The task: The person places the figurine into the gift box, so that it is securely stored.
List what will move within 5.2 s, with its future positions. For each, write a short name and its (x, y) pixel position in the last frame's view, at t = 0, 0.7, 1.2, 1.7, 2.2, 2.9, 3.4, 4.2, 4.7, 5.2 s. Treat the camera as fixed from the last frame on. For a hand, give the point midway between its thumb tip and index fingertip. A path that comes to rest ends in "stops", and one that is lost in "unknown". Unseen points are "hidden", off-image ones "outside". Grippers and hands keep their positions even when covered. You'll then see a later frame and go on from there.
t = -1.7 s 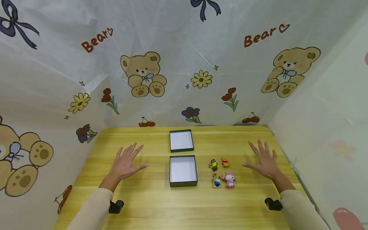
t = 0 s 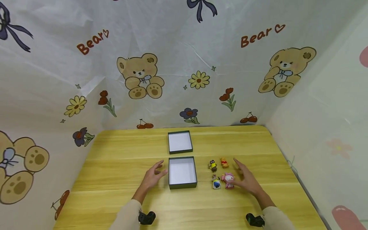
pink and white bunny figurine: (228, 180) (228, 180) (228, 179) (229, 179) (228, 179) (228, 178) (228, 173) (216, 163) (206, 158) (195, 158)
left hand: (167, 166) (170, 168) (172, 169) (172, 171) stops
right hand: (234, 171) (230, 174) (230, 176) (230, 177) (230, 177) (230, 176) (230, 171) (218, 160) (207, 156) (196, 157)

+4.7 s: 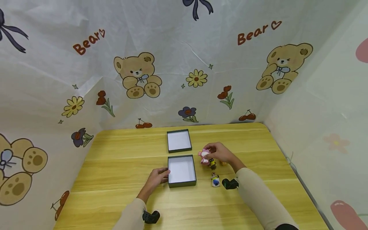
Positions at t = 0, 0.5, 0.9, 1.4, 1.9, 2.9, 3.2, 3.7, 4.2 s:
pink and white bunny figurine: (205, 157) (194, 157) (187, 159) (181, 162) (178, 166) (175, 173) (175, 174) stops
right hand: (206, 154) (195, 155) (188, 158) (182, 161) (179, 165) (176, 173) (176, 174) stops

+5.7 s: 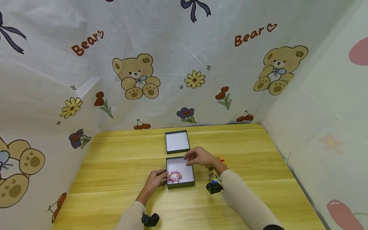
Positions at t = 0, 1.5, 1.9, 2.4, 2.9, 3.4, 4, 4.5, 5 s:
blue, yellow and white figurine: (214, 181) (214, 181) (214, 181) (214, 181) (213, 180) (212, 178) (203, 166) (195, 163) (189, 165)
right hand: (187, 162) (214, 178) (214, 179) (215, 178) (214, 178) (213, 175) (205, 164) (196, 161) (190, 163)

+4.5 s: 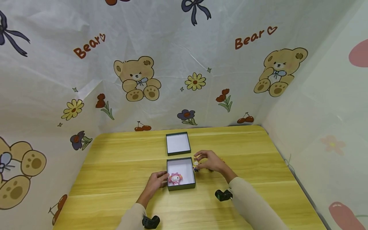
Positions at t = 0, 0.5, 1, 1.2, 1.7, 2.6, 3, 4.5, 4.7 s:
blue, yellow and white figurine: (196, 165) (190, 167) (188, 170) (187, 171) (188, 173) (187, 177) stops
right hand: (197, 163) (191, 165) (188, 168) (188, 170) (187, 173) (187, 177) stops

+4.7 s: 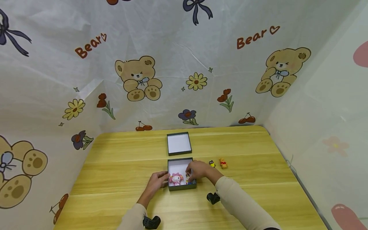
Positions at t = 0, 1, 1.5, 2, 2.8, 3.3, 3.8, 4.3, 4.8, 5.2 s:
right hand: (189, 179) (189, 180) (189, 175) (195, 163) (222, 156) (226, 158) stops

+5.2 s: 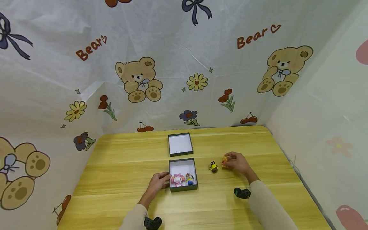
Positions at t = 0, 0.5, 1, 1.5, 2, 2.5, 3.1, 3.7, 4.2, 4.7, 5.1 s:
orange Winnie the Pooh figurine: (225, 160) (218, 157) (210, 157) (204, 159) (198, 159) (197, 161) (193, 165) (189, 167) (187, 168) stops
right hand: (226, 160) (220, 157) (212, 158) (206, 159) (200, 160) (199, 160) (195, 163) (191, 166) (187, 167) stops

